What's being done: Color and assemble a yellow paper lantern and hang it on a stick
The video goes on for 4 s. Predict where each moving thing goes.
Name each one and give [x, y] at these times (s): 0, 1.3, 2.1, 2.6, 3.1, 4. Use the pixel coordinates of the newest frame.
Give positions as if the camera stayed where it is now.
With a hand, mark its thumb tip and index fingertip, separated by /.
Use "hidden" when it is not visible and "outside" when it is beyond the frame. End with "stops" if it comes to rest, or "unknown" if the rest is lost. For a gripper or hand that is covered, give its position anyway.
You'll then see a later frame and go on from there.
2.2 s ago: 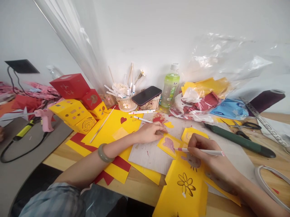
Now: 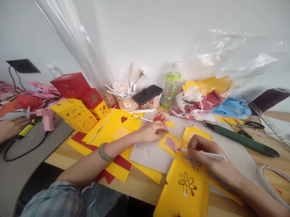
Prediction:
white marker with pink tip: [203, 154] [196, 150] [191, 148] [191, 146] [194, 147] [200, 150]
right hand: [186, 146]/[195, 155] [183, 144]/[189, 150] [179, 143]/[184, 148] [180, 142]/[185, 148] [183, 142]/[188, 148] [187, 144]/[194, 152]

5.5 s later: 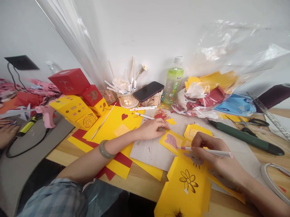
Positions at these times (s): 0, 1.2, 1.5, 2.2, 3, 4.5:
white marker with pink tip: [207, 151] [192, 148] [194, 150] [200, 150] [203, 152] [240, 179]
left hand: [163, 132]/[170, 130] [163, 132]/[170, 130] [163, 132]/[170, 130] [164, 132]/[170, 130] [163, 132]/[170, 130] [163, 138]/[172, 125]
right hand: [191, 146]/[201, 155] [180, 144]/[185, 150] [181, 145]/[186, 151] [187, 146]/[193, 153] [189, 148]/[196, 154] [232, 163]/[222, 169]

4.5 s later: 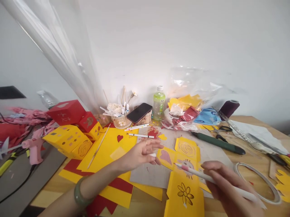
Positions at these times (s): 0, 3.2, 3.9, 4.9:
yellow paper lantern cutout: [186, 175] [186, 175] [186, 175] [192, 166]
right hand: [205, 169]/[203, 175] [192, 144]/[188, 146] unknown

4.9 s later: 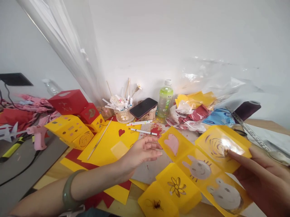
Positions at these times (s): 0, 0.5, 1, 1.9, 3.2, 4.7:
yellow paper lantern cutout: [197, 171] [207, 140] [203, 141] [182, 161] [179, 160] [179, 160]
white marker with black tip: [144, 132] [144, 132] [144, 132] [144, 132] [154, 128] hidden
left hand: [162, 153]/[159, 141] [171, 167]/[170, 173] [163, 170]/[160, 171] [170, 198]/[168, 193] [146, 128]/[150, 126] [159, 166]/[163, 164]

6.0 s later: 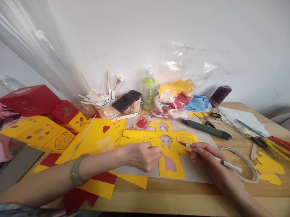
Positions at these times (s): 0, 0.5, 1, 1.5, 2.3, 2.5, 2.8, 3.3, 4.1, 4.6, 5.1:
yellow paper lantern cutout: [165, 142] [168, 142] [176, 134] [159, 154] [163, 159] stops
white marker with black tip: [213, 159] [211, 150] outside [227, 144] [178, 138] [179, 140] [177, 141] [177, 141] [180, 139] [181, 138] [181, 132]
left hand: [156, 157]/[149, 159] [159, 155]/[151, 157] [165, 104]/[162, 116] [150, 138]/[145, 143] [150, 138]/[147, 137] [150, 138]/[146, 138] stops
right hand: [196, 149]/[190, 149] [199, 145]/[196, 136] outside/[289, 112] [199, 133]/[200, 141] [163, 137]/[169, 140] [163, 138]/[168, 143] [162, 139]/[167, 144] [161, 137]/[167, 144] [164, 134]/[170, 141] [166, 133]/[172, 139] [166, 127]/[171, 133]

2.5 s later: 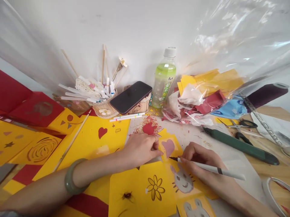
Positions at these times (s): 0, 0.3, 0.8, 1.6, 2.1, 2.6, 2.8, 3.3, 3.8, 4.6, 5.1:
white marker with black tip: [208, 168] [206, 169] [207, 169] [211, 167] [213, 165] [214, 155] [207, 153] [204, 155] [210, 159] [215, 158] [209, 142]
left hand: [160, 151]/[154, 150] [161, 151]/[154, 151] [161, 152]/[154, 151] [159, 152]/[154, 151] [159, 152]/[154, 152] [159, 152]/[154, 151] [160, 152]/[155, 149] [160, 152]/[163, 141] stops
right hand: [181, 157]/[190, 166] [179, 158]/[188, 168] [179, 157]/[188, 168] [184, 152]/[192, 163] [185, 150]/[194, 160] [186, 142]/[195, 151] [183, 142]/[190, 150] [182, 144]/[187, 151] [184, 147]/[192, 154] [186, 146]/[195, 155] [184, 135]/[195, 140]

